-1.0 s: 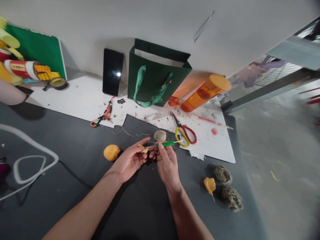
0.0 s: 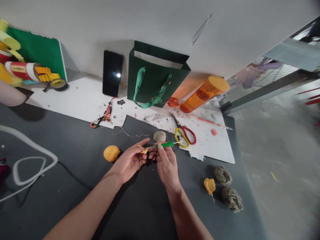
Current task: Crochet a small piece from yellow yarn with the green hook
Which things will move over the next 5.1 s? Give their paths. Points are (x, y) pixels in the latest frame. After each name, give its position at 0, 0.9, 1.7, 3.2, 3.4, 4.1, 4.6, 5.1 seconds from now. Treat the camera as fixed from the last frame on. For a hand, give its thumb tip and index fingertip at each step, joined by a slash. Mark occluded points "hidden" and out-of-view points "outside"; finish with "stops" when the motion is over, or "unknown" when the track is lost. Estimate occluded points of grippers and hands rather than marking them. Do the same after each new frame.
green crochet hook: (165, 145) (166, 146) (169, 148) (169, 147) (169, 146) (170, 146) (167, 155) (169, 153)
left hand: (144, 149)/(148, 140) (148, 147)/(148, 139) (152, 153)/(149, 137) (152, 156)/(143, 132) (150, 154)/(143, 131) (148, 153)/(142, 130) (150, 152)/(140, 127) (152, 154)/(146, 134)
right hand: (159, 143)/(154, 146) (159, 144)/(156, 146) (159, 147)/(157, 146) (161, 147)/(159, 148) (161, 147)/(160, 147) (161, 147)/(160, 148) (155, 150)/(151, 149) (158, 149)/(157, 150)

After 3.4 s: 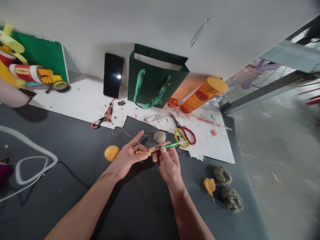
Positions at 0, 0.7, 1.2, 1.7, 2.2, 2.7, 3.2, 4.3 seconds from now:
green crochet hook: (169, 146) (170, 146) (167, 155) (168, 153) (169, 153) (167, 153) (169, 153) (167, 155)
right hand: (161, 147)/(160, 147) (161, 147)/(160, 148) (155, 149)/(152, 149) (158, 149)/(157, 150) (157, 150)/(157, 150) (154, 150)/(152, 151) (158, 148)/(160, 149) (154, 150)/(151, 149)

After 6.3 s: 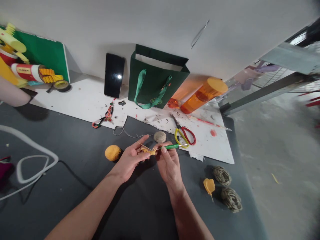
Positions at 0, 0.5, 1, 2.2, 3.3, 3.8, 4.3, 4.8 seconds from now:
green crochet hook: (170, 147) (170, 146) (171, 148) hidden outside (207, 223) (189, 202) (195, 200)
small yellow crochet work: (150, 152) (150, 152) (153, 154) hidden outside (159, 206) (150, 193) (148, 196)

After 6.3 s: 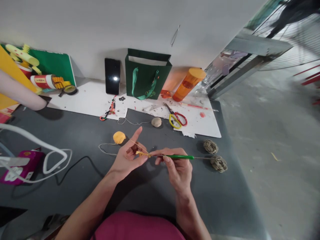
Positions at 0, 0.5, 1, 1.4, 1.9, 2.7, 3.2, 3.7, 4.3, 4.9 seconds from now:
green crochet hook: (180, 157) (178, 162) (170, 169) (164, 168) (177, 162) (173, 159) (173, 157) (180, 155) (175, 152) (167, 169)
small yellow crochet work: (145, 154) (143, 153) (141, 152) (142, 153) (146, 153) (146, 155) (149, 156) (148, 158) (148, 161) (143, 153)
left hand: (150, 156)/(143, 127) (150, 155)/(142, 126) (149, 152)/(141, 127) (151, 153)/(137, 126) (151, 153)/(142, 132) (151, 154)/(147, 132) (153, 156)/(149, 135) (152, 159)/(152, 139) (153, 163)/(157, 145) (152, 154)/(149, 136)
right hand: (165, 155)/(160, 157) (160, 158)/(158, 158) (156, 158)/(149, 159) (152, 157)/(147, 156) (162, 158)/(157, 155) (158, 156)/(155, 155) (159, 155)/(157, 154) (168, 155)/(164, 155) (168, 153)/(163, 154) (152, 157)/(151, 156)

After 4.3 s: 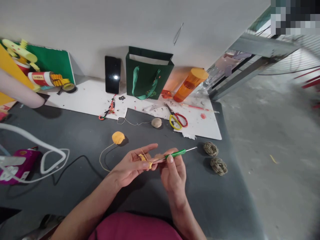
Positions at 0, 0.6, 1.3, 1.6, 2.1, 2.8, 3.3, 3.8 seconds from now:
green crochet hook: (175, 154) (167, 171) (169, 161) (170, 157) (171, 154) (170, 164) (170, 169) (172, 157)
small yellow crochet work: (147, 163) (142, 155) (146, 161) (147, 159) (149, 158) stops
left hand: (152, 166)/(157, 147) (151, 156)/(148, 137) (151, 163)/(155, 143) (154, 163)/(152, 140) (154, 161)/(150, 137) (154, 158)/(147, 134) stops
right hand: (167, 155)/(163, 156) (152, 159)/(150, 158) unknown

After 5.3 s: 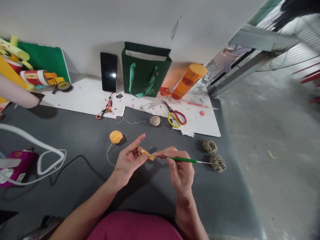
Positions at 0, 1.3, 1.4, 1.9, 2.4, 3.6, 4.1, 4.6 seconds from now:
green crochet hook: (182, 159) (183, 161) (182, 161) (182, 161) (179, 163) (181, 153) (174, 158) (172, 163)
right hand: (168, 158)/(164, 157) (168, 158)/(164, 158) (168, 158)/(163, 157) (165, 158)/(162, 157) (162, 158)/(159, 157) (170, 153)/(166, 154) (160, 156)/(157, 156) (159, 158)/(156, 156)

